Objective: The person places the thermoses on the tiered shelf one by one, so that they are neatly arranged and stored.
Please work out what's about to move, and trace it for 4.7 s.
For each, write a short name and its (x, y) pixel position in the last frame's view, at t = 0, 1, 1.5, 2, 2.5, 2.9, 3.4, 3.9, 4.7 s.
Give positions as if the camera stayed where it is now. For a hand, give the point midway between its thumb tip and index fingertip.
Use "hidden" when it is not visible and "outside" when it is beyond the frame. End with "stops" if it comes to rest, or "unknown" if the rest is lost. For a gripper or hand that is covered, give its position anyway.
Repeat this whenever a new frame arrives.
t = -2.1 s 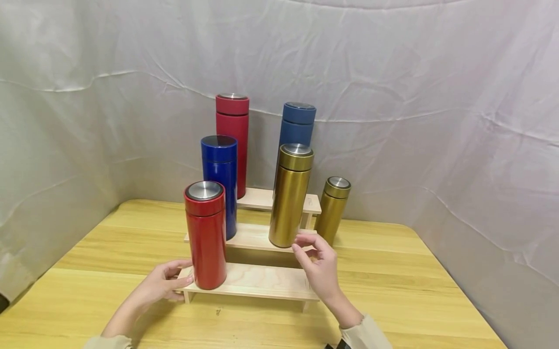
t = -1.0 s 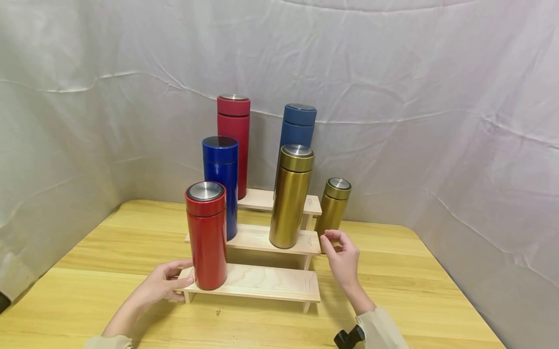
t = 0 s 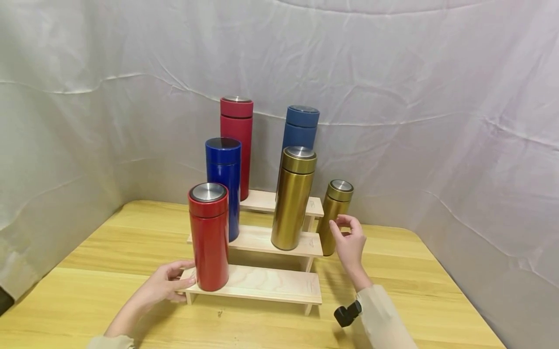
gold thermos with silver top: (335, 217) (335, 217) (335, 216) (335, 216) (335, 218) (338, 218) (340, 218) (341, 221) (345, 227)
right hand: (336, 219) (344, 208) (340, 206) (340, 205) (340, 207) (344, 207) (347, 206) (348, 208) (352, 213)

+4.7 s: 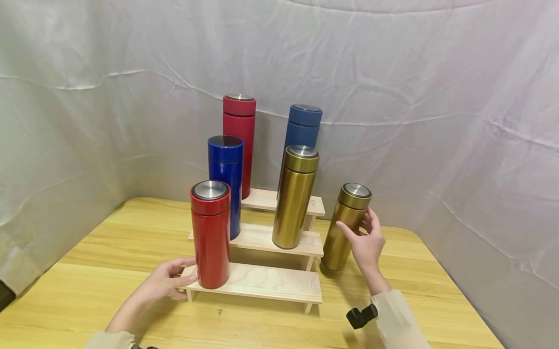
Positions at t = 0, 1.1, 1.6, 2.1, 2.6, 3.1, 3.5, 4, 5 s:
gold thermos with silver top: (346, 227) (355, 236) (355, 238) (341, 239) (322, 237) (305, 239) (299, 242) (294, 243) (290, 243)
right hand: (354, 213) (365, 223) (365, 221) (352, 223) (333, 225) (315, 228) (307, 232) (302, 233) (298, 230)

